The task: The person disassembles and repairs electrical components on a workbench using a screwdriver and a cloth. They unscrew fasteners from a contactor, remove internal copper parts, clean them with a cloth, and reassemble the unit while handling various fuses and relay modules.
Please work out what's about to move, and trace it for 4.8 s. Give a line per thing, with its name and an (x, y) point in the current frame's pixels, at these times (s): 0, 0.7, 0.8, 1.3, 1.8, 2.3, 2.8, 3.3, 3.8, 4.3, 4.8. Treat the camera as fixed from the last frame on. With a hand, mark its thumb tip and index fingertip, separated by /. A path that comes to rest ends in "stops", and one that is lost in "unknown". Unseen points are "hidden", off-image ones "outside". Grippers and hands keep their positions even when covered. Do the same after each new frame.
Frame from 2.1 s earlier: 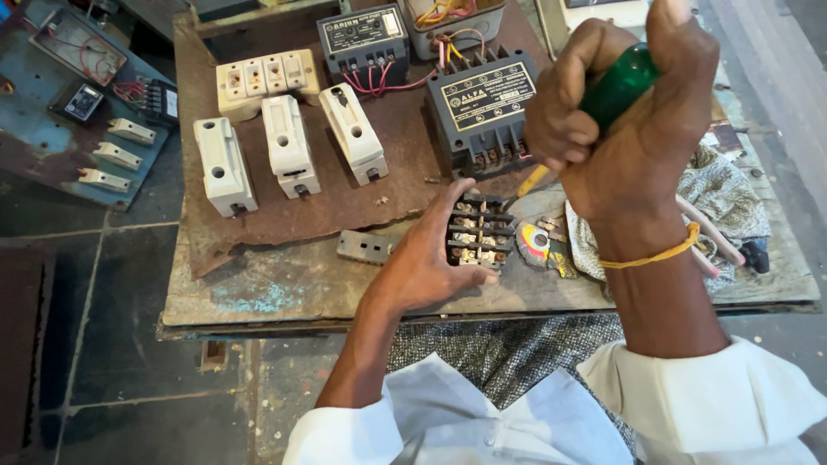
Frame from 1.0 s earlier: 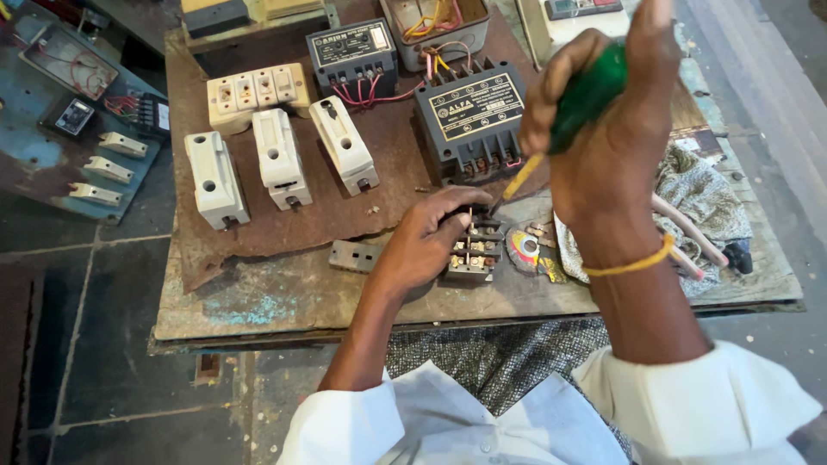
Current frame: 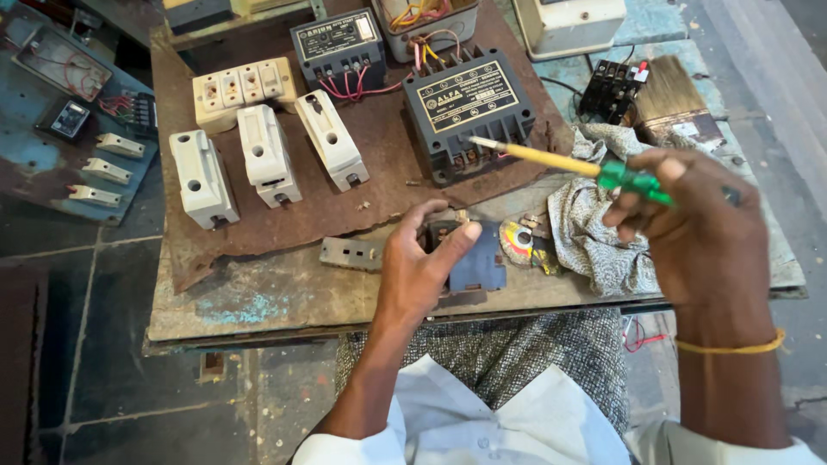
green-handled screwdriver with yellow shaft: (597, 172) (527, 228) (532, 228) (546, 262) (551, 336) (552, 354) (551, 351) (550, 350) (560, 343) (566, 345) (566, 340)
black contactor with metal base plate: (465, 254) (463, 237) (465, 229) (457, 228) (465, 240) (465, 241) (466, 235) stops
left hand: (476, 232)/(448, 204) (461, 223)/(443, 199) (488, 262)/(442, 193) (477, 254)/(431, 204) (494, 260)/(439, 206) (499, 261)/(442, 217) (499, 258)/(444, 213) (496, 253)/(433, 203) stops
right hand: (672, 167)/(638, 172) (569, 255)/(545, 226) (574, 255)/(546, 226) (556, 280)/(544, 263) (555, 357)/(555, 334) (557, 378)/(559, 350) (571, 365)/(552, 346) (569, 358)/(543, 339) (568, 368)/(571, 338) (559, 360)/(558, 331) (575, 351)/(573, 328)

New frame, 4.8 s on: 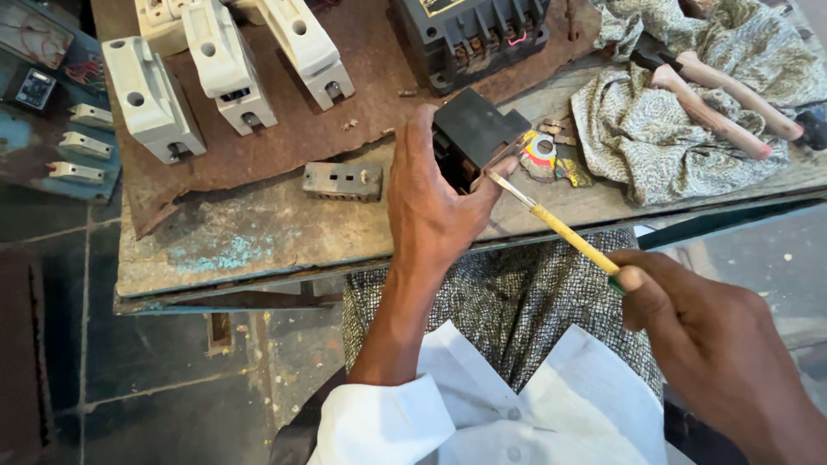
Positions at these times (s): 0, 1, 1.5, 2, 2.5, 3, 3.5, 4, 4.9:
green-handled screwdriver with yellow shaft: (609, 267) (622, 271) (616, 274) (611, 282) (617, 272) (627, 260) (616, 264) (651, 271) (640, 253)
left hand: (513, 164)/(430, 103) (516, 164)/(430, 103) (518, 169)/(432, 107) (518, 172)/(432, 108) (515, 167)/(433, 105) (521, 171)/(439, 103) (517, 170)/(440, 102) (515, 172)/(433, 95) (517, 160)/(474, 92)
right hand: (621, 278)/(615, 253) (615, 296)/(672, 274) (625, 295)/(646, 273) (627, 300)/(635, 275) (627, 291)/(652, 246) (626, 287)/(675, 244) (620, 293)/(658, 261) (660, 294)/(684, 268) (641, 273)/(672, 248)

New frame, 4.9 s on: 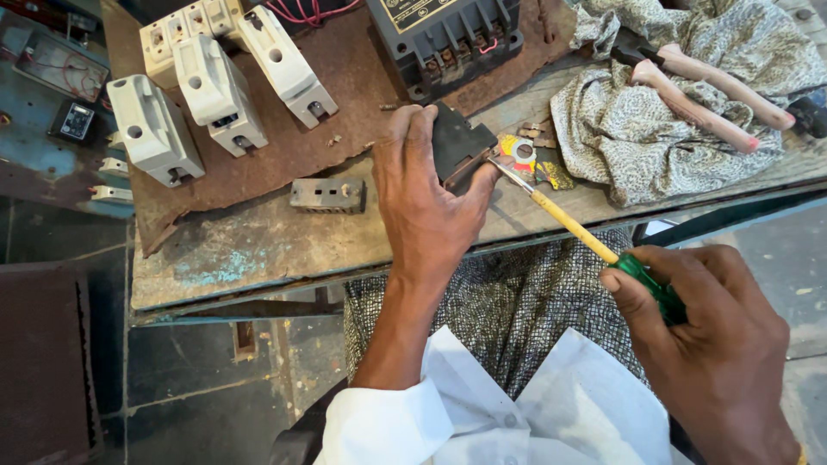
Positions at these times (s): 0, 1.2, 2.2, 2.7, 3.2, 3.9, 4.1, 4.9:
left hand: (488, 169)/(432, 107) (489, 166)/(480, 122) (493, 168)/(505, 129) (484, 181)/(502, 158) (484, 181)/(500, 158) (488, 177)/(495, 153) (492, 176)/(493, 154) (483, 174)/(466, 107)
right hand: (611, 277)/(642, 251) (599, 293)/(603, 246) (624, 293)/(631, 248) (622, 291)/(650, 256) (624, 278)/(639, 254) (610, 292)/(660, 253) (622, 285)/(648, 257) (628, 285)/(638, 263)

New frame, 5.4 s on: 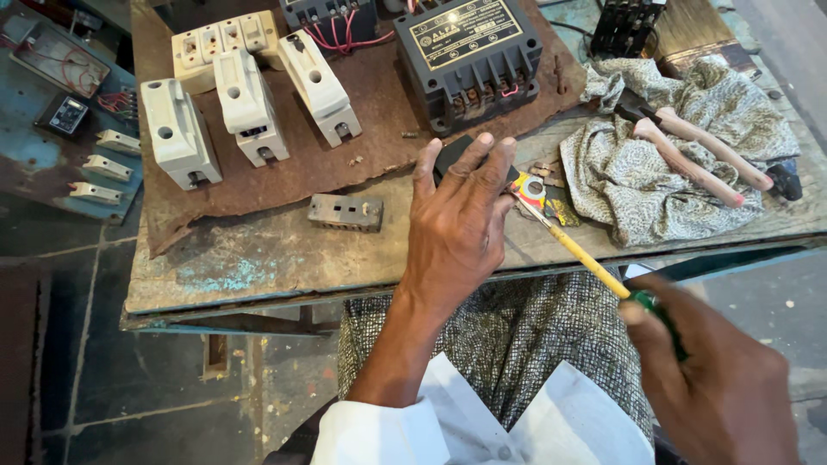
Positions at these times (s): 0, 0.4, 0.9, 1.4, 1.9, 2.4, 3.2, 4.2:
green-handled screwdriver with yellow shaft: (620, 292) (616, 297) (618, 293) (596, 315) (564, 317) (587, 300) (585, 296) (587, 292)
left hand: (507, 199)/(508, 136) (505, 200)/(507, 139) (490, 211)/(481, 152) (471, 244)/(425, 152) (471, 239)/(425, 149) (497, 217)/(438, 137) (483, 201)/(418, 119) (488, 201)/(428, 120)
right hand: (631, 313)/(650, 287) (611, 320)/(651, 292) (620, 313)/(641, 290) (596, 337)/(627, 314) (569, 330)/(584, 314) (591, 315)/(607, 299) (586, 314)/(607, 295) (585, 314)/(608, 292)

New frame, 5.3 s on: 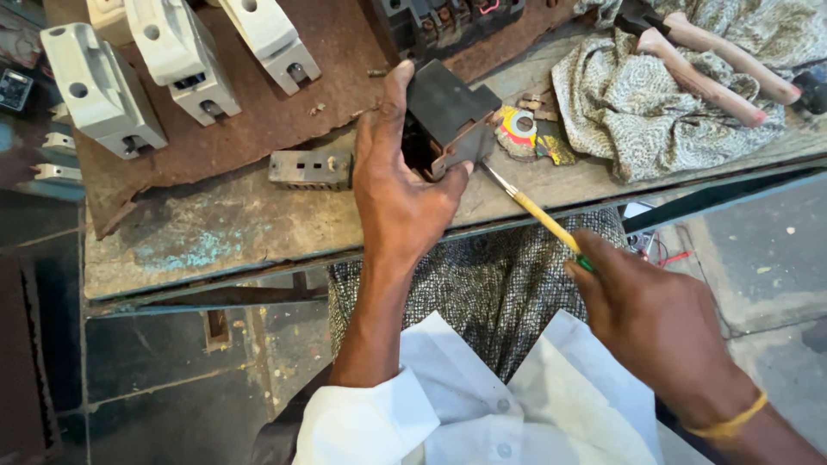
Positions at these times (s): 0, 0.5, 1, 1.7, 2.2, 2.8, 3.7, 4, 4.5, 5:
left hand: (463, 161)/(399, 60) (466, 168)/(399, 64) (463, 166)/(397, 63) (464, 169)/(399, 68) (466, 168)/(397, 64) (466, 169)/(394, 63) (454, 171)/(436, 83) (446, 163)/(454, 127) (462, 159)/(463, 136) (462, 158)/(460, 140)
right hand: (571, 273)/(582, 234) (577, 275)/(612, 236) (583, 256)/(597, 242) (572, 279)/(611, 244) (590, 272)/(619, 247) (589, 269)/(624, 243) (573, 274)/(612, 229) (569, 271)/(613, 232) (585, 265)/(605, 243) (583, 260)/(596, 243)

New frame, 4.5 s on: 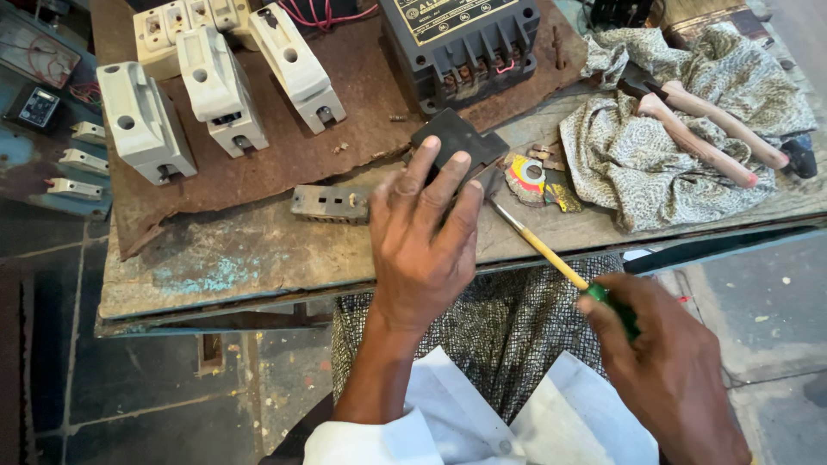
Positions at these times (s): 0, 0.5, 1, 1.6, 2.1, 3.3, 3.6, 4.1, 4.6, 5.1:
green-handled screwdriver with yellow shaft: (581, 285) (579, 286) (586, 280) (622, 159) (609, 175) stops
right hand: (586, 304)/(605, 283) (584, 299)/(596, 283) (586, 299)/(607, 277) (624, 178)/(638, 151) (512, 174)/(519, 154) (498, 179)/(510, 168) (498, 176)/(509, 170) (498, 176)/(514, 172) (500, 171)/(509, 176) (500, 165)/(508, 181)

